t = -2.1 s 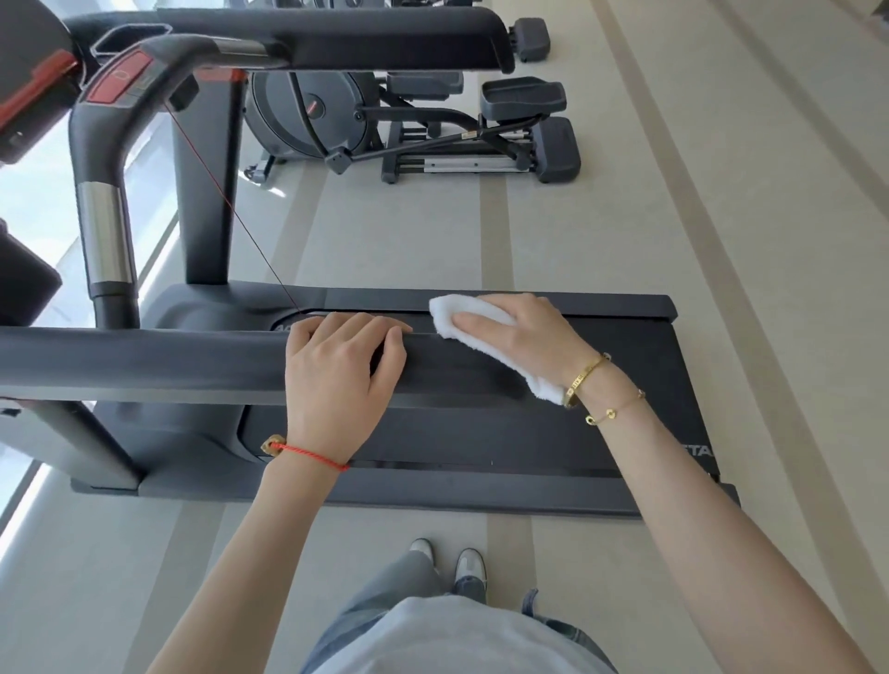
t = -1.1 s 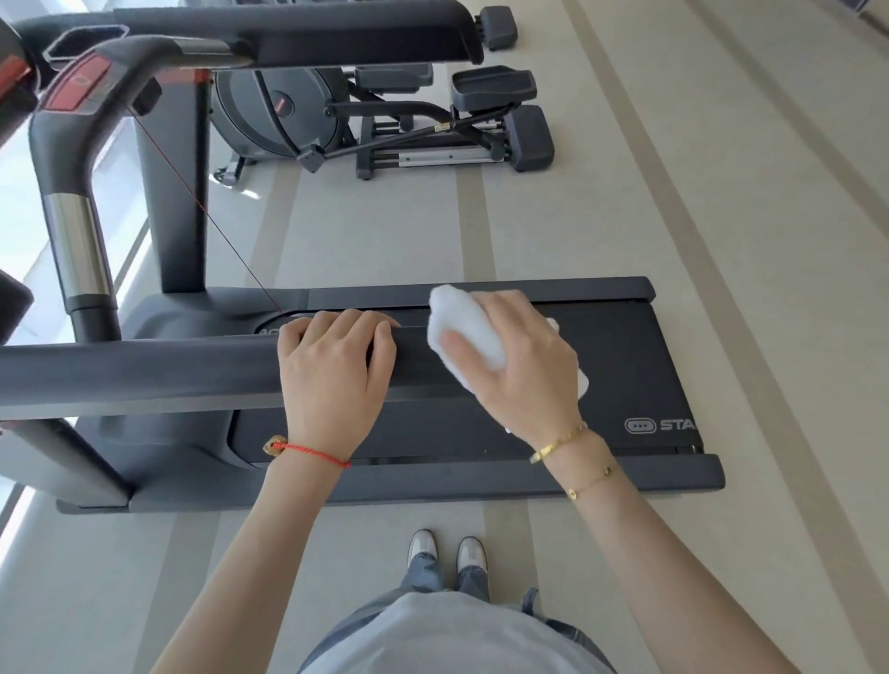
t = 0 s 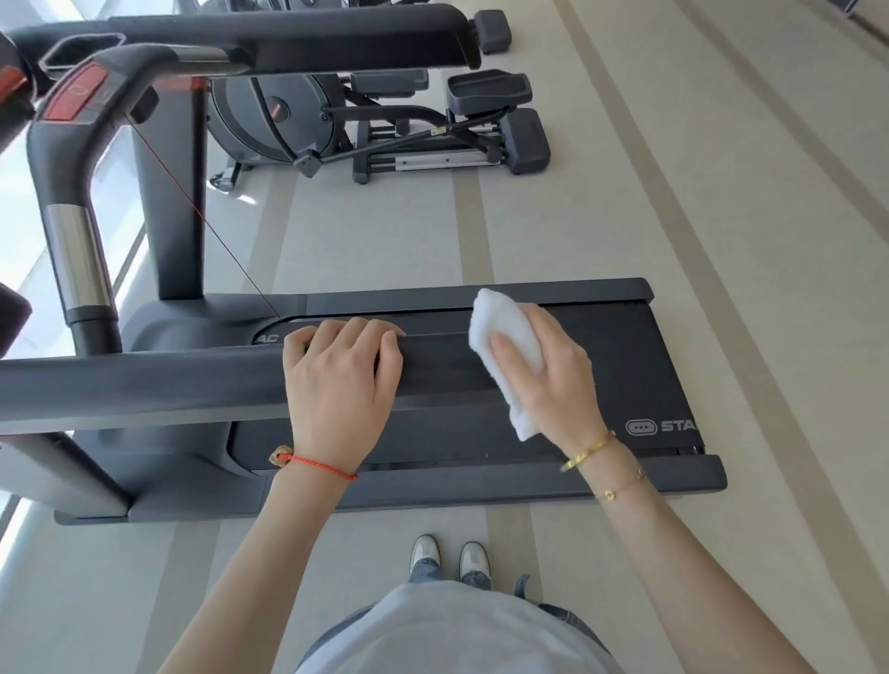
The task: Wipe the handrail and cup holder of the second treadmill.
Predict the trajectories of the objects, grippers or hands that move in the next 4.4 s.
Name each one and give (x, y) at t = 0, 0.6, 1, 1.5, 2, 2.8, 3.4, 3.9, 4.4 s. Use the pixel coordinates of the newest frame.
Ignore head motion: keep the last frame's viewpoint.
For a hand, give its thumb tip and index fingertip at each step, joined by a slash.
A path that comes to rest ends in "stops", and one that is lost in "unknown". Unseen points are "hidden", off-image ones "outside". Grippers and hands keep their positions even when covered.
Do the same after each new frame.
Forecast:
white cleaning cloth: (507, 354) (513, 355) (496, 338) (479, 350) (346, 341) (9, 362) outside outside outside
left hand: (368, 329)/(386, 339) (371, 329)/(386, 339) (367, 330)/(386, 339) (372, 332)/(387, 337) (230, 339)/(247, 349) outside outside outside outside
right hand: (498, 331)/(496, 322) (510, 326)/(504, 327) (470, 310)/(474, 323) (461, 340)/(462, 316) (269, 343)/(318, 328) outside/(1, 339) outside outside outside

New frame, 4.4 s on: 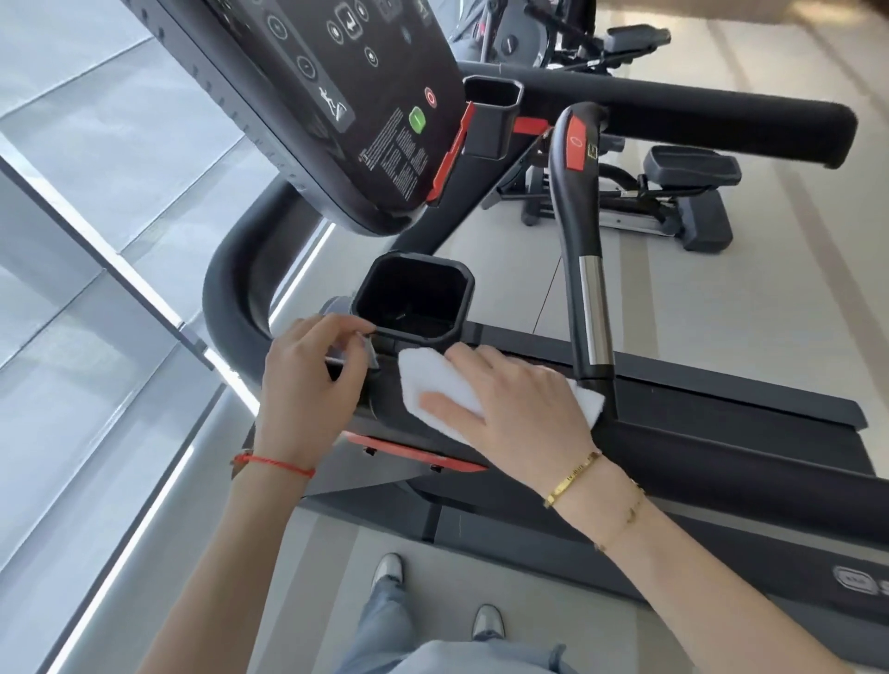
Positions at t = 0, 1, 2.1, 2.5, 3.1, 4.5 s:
white cleaning cloth: (479, 393) (416, 259) (462, 285) (473, 308) (469, 313) (466, 295)
left hand: (352, 337)/(373, 329) (367, 286)/(370, 262) stops
right hand: (428, 392)/(460, 372) (389, 272)/(396, 244) (441, 268)/(459, 263) (451, 286)/(476, 284) (445, 296)/(468, 280) (442, 276)/(466, 258)

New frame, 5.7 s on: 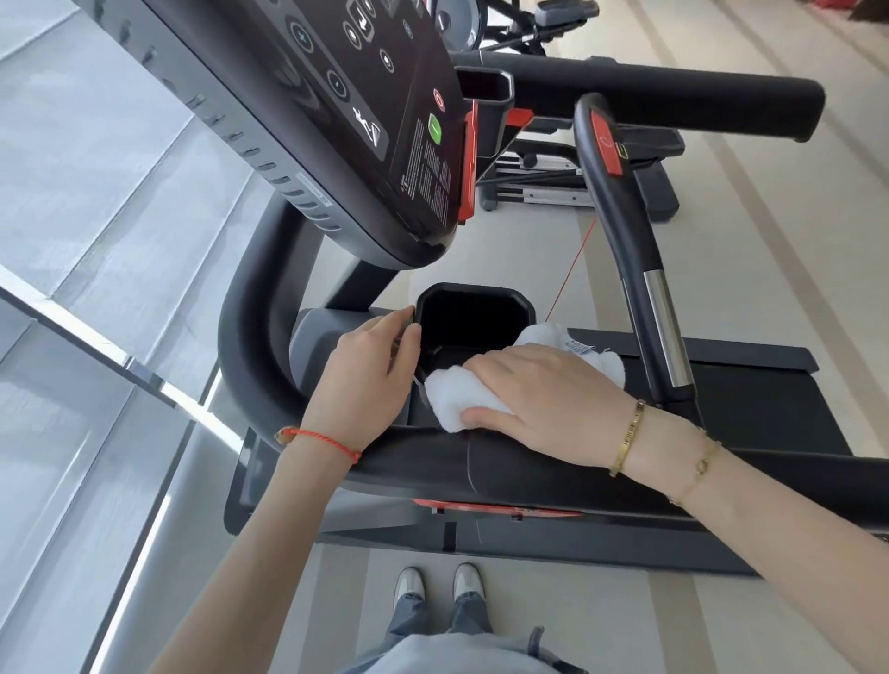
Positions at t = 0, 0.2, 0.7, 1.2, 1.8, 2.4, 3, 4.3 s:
white cleaning cloth: (511, 378) (497, 377) (515, 367) (510, 330) (479, 302) (474, 301) (512, 334) (512, 332)
right hand: (458, 407)/(478, 384) (422, 395)/(463, 383) (511, 385)/(498, 328) (499, 310)/(512, 266) (466, 306)/(474, 263) (456, 305)/(460, 269) (489, 324)/(492, 268) (489, 322)/(496, 275)

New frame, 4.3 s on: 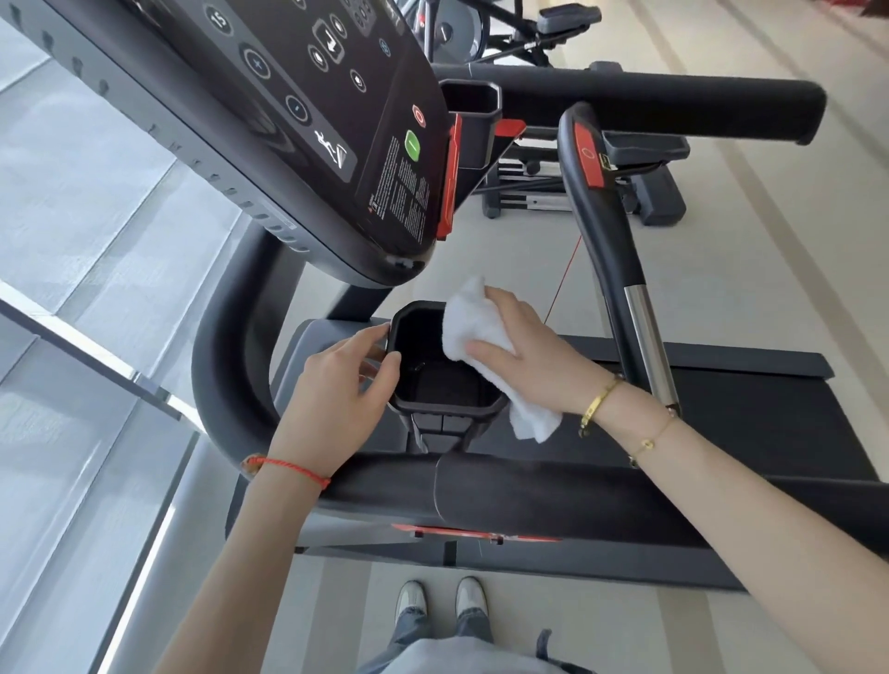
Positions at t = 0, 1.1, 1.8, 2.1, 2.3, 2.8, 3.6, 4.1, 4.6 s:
white cleaning cloth: (490, 350) (495, 379) (494, 383) (486, 383) (507, 383) (490, 355) (437, 315) (474, 322) (491, 341)
right hand: (466, 341)/(474, 291) (490, 385)/(480, 323) (441, 433)/(447, 405) (433, 428)/(452, 412) (477, 439)/(467, 390) (475, 343)/(486, 292) (431, 325)/(437, 304) (444, 312)/(470, 308) (475, 326)/(497, 318)

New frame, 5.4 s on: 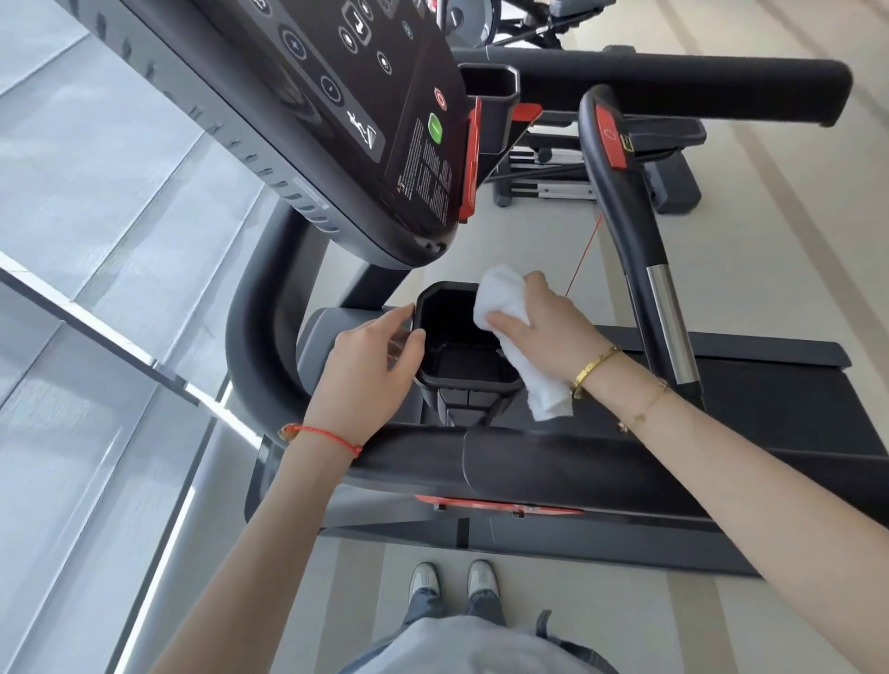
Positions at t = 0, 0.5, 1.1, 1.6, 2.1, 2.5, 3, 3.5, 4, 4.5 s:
white cleaning cloth: (517, 333) (491, 307) (513, 325) (500, 340) (453, 338) (452, 368) (498, 413) (649, 467) outside outside
left hand: (415, 330)/(415, 305) (414, 332)/(415, 309) (415, 332)/(415, 310) (405, 340)/(415, 316) (360, 356)/(375, 333) (360, 357)/(380, 336) (391, 391)/(412, 366) (502, 438)/(517, 412) (720, 492)/(722, 464) outside
right hand: (487, 310)/(519, 301) (470, 305)/(483, 286) (488, 308)/(508, 293) (480, 376)/(486, 324) (396, 322)/(427, 328) (401, 363)/(436, 352) (466, 448)/(447, 390) (571, 476)/(585, 437) (843, 500)/(839, 456) outside

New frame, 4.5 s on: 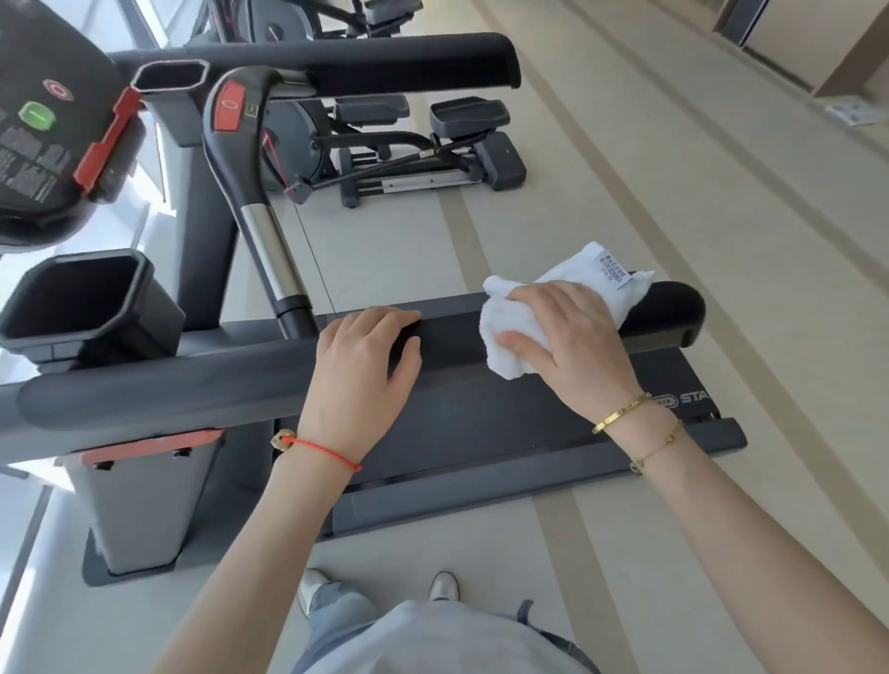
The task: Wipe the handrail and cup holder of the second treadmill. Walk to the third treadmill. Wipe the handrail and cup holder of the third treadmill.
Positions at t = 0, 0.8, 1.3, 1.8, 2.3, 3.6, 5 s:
white cleaning cloth: (558, 306) (627, 331) (634, 499) outside outside hidden hidden
left hand: (409, 342)/(416, 321) (495, 328)/(509, 310) (523, 395)/(546, 387) (540, 540)/(570, 545) outside unknown
right hand: (506, 325)/(515, 305) (597, 329)/(618, 318) (618, 467)/(644, 465) outside outside unknown

